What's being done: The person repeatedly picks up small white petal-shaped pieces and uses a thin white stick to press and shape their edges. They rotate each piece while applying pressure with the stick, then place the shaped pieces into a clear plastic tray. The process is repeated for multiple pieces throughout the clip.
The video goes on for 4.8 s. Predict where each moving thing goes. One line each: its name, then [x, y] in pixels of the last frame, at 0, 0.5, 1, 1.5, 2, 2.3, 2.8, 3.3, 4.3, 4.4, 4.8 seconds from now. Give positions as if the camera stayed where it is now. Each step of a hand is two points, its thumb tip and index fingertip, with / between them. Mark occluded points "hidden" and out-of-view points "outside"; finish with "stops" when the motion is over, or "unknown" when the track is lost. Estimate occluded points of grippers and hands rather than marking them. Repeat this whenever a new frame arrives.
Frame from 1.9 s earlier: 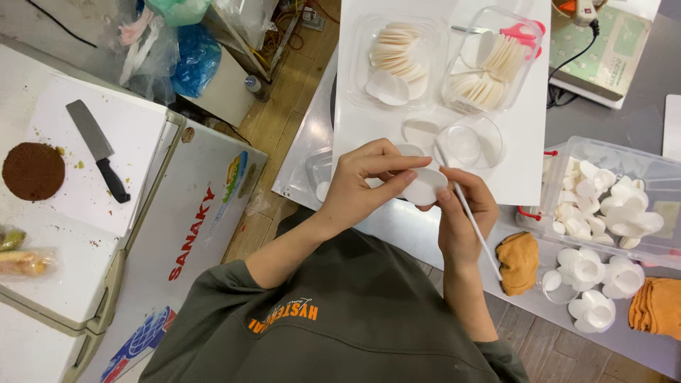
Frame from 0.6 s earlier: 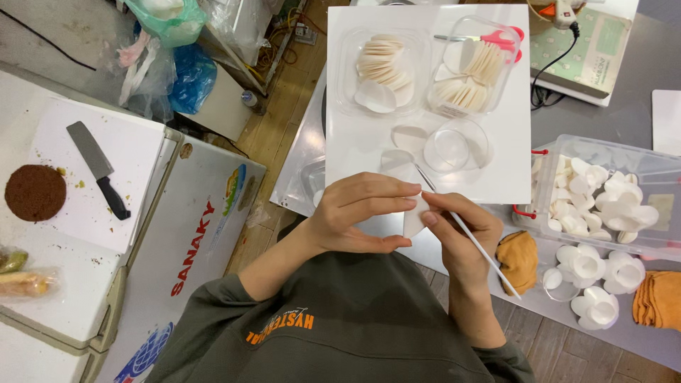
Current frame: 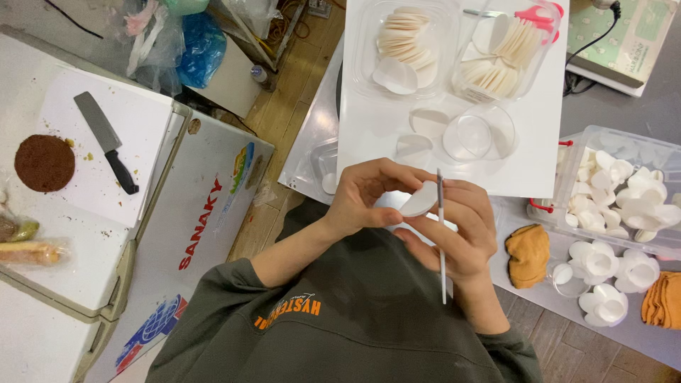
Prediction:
thin white brush: [442, 236] [523, 129] [552, 180] [514, 230] [527, 137] [552, 127] [529, 218] [528, 218] [503, 217] [500, 218] [479, 212]
white folded petal piece: [419, 200] [372, 187] [390, 193] [410, 206] [393, 180] [385, 171] hidden hidden [448, 198] [446, 193] [424, 187]
white folded petal piece: [414, 147] [414, 147] [414, 147] [414, 147] [414, 147] [414, 147] [414, 147] [414, 147] [408, 139] [409, 138] [418, 172]
left hand: [403, 215]/[415, 184] [336, 177]/[376, 174] [357, 180]/[396, 179] [379, 190]/[415, 193] [383, 191]/[390, 152] [381, 192]/[386, 139] [403, 194]/[435, 167] [402, 203]/[438, 167] [403, 146]/[392, 141] [401, 147]/[391, 146] [415, 166]/[427, 154]
right hand: [394, 225]/[409, 214] [479, 127]/[486, 125] [509, 163]/[501, 166] [452, 223]/[449, 205] [484, 133]/[492, 136] [493, 125]/[499, 125] [452, 191]/[453, 182] [455, 198]/[451, 191] [455, 200]/[479, 197] [454, 194]/[477, 194] [429, 195]/[449, 192]

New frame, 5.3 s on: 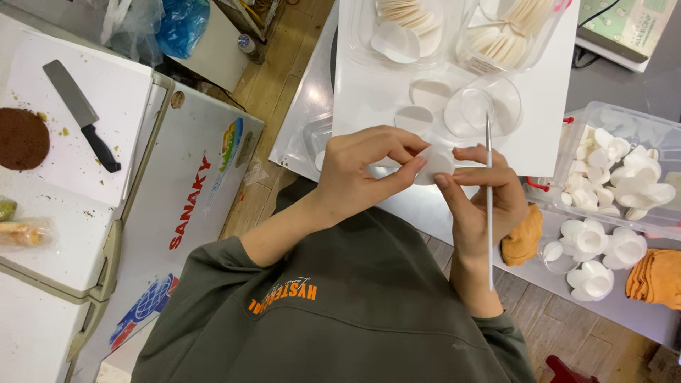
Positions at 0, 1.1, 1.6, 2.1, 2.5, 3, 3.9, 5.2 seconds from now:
thin white brush: [490, 202] [484, 205] [480, 205] [485, 205] [480, 198] [486, 186] [447, 205] [480, 198]
white folded petal piece: [434, 165] [434, 162] [434, 162] [433, 167] [422, 172] [437, 169] hidden hidden
left hand: [419, 162]/[411, 162] [422, 166]/[415, 163] [419, 166]/[413, 165] [420, 163]/[427, 150] [421, 168]/[398, 131] [423, 171]/[424, 159] [399, 131]/[419, 105] [412, 143]/[412, 142]
right hand: [437, 176]/[460, 178] [433, 168]/[455, 176] [431, 170]/[452, 176] [434, 173]/[453, 180] [423, 182]/[452, 174] [454, 155]/[462, 160] [429, 181]/[435, 177] [440, 185]/[467, 169]

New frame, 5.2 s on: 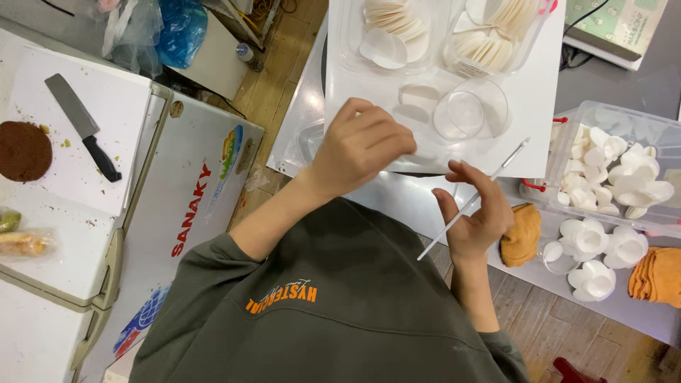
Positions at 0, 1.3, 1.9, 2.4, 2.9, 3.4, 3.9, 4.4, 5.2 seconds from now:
thin white brush: [472, 199] [491, 208] [479, 202] [482, 203] [470, 192] [467, 197] [458, 188] [491, 199] [480, 220]
white folded petal piece: hidden [458, 172] [437, 169] [436, 177] [427, 172] [424, 168] [432, 203] [436, 187] [417, 222]
left hand: [403, 146]/[403, 145] [416, 124]/[411, 114] [425, 156]/[433, 142] [421, 171]/[421, 163] [427, 168]/[441, 135] [410, 153]/[428, 134] [409, 201]/[430, 189] [414, 211]/[426, 189] [400, 236]/[405, 209]
right hand: [432, 187]/[459, 171] [467, 170]/[476, 173] [447, 172]/[448, 168] [448, 176]/[458, 170] [447, 201]/[447, 172] [450, 175]/[435, 158] [488, 196]/[452, 192] [446, 188]/[458, 177] [435, 198]/[440, 189]

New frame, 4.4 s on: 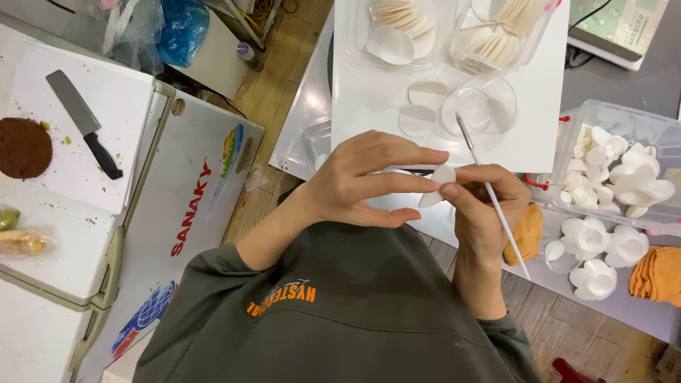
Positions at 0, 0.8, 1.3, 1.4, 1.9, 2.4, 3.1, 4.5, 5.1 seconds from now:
thin white brush: [493, 197] [482, 218] [473, 230] [471, 232] [472, 228] [510, 237] [509, 86] [482, 204] [461, 198]
white folded petal piece: [437, 185] [419, 220] [396, 215] [396, 215] [394, 219] [355, 175] [355, 172] [368, 163] [369, 164]
white folded petal piece: [402, 146] [402, 146] [402, 146] [402, 146] [402, 146] [402, 146] [402, 146] [402, 146] [417, 176]
left hand: [416, 209]/[428, 187] [402, 234]/[407, 207] [370, 231]/[388, 200] [369, 231]/[388, 200] [367, 233]/[390, 205] [331, 191]/[351, 157] [330, 184]/[351, 159] [352, 168]/[369, 150] [352, 167]/[369, 151]
right hand: [447, 187]/[459, 175] [437, 197]/[442, 187] [426, 203]/[432, 192] [425, 202]/[431, 191] [430, 198]/[432, 192] [478, 207]/[469, 183] [469, 98]/[482, 96] [429, 178]/[438, 160] [427, 178]/[425, 180]

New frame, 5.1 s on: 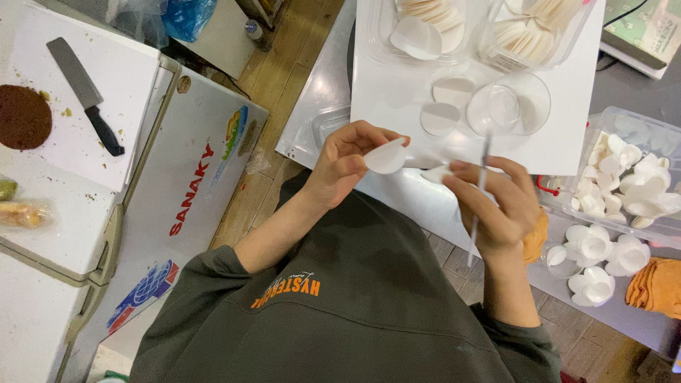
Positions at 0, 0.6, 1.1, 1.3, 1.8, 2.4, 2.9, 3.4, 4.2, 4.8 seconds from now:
thin white brush: [480, 200] [472, 228] [483, 214] [475, 206] [468, 186] [466, 186] [581, 90] [541, 232] [497, 195] [511, 211]
white folded petal piece: [385, 157] [421, 193] [429, 184] [424, 182] [409, 170] [431, 168] [401, 164] [408, 169] [427, 202] [473, 204]
white folded petal piece: [436, 173] [423, 196] [429, 186] [424, 183] hidden hidden hidden hidden hidden hidden
left hand: [368, 160]/[385, 144] [398, 207]/[417, 178] [410, 186]/[423, 172] [404, 176]/[418, 167] [409, 176]/[406, 165] [404, 174]/[416, 162] [391, 157]/[397, 148] [396, 158]/[409, 147] [420, 189]/[433, 180] [453, 86]/[461, 76]
right hand: [446, 176]/[444, 179] [432, 208]/[435, 201] [447, 185]/[442, 193] [439, 184]/[441, 187] [420, 183]/[431, 164] [442, 188]/[452, 150] [522, 91]/[537, 97] [515, 220]/[496, 200] [461, 209]/[465, 181] [482, 206]/[488, 196]

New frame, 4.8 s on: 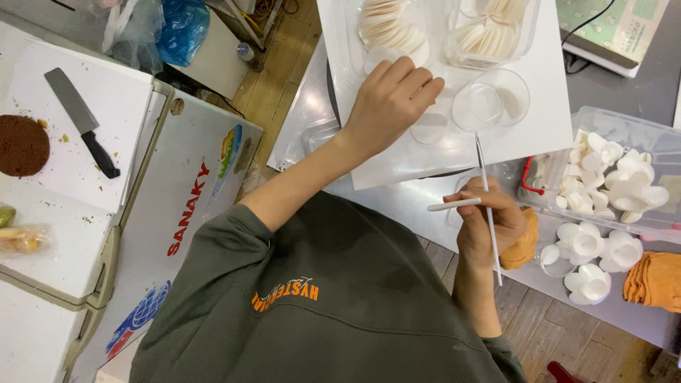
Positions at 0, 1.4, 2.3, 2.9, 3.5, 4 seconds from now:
thin white brush: [488, 209] [489, 202] [485, 204] [486, 204] [480, 191] [481, 188]
white folded petal piece: [453, 204] [453, 191] [450, 190] [451, 191] [432, 165] [434, 159]
white folded petal piece: [429, 129] [429, 129] [429, 129] [429, 129] [428, 154] [432, 157]
left hand: [425, 94]/[431, 84] [390, 123]/[391, 116] [388, 127]/[397, 110] [383, 128]/[394, 110] [415, 147]/[409, 147] [417, 157]/[418, 155]
right hand: [461, 205]/[467, 196] [462, 193]/[470, 184] [459, 192]/[467, 185] [458, 193]/[467, 185] [443, 175]/[458, 174] [446, 164]/[459, 163]

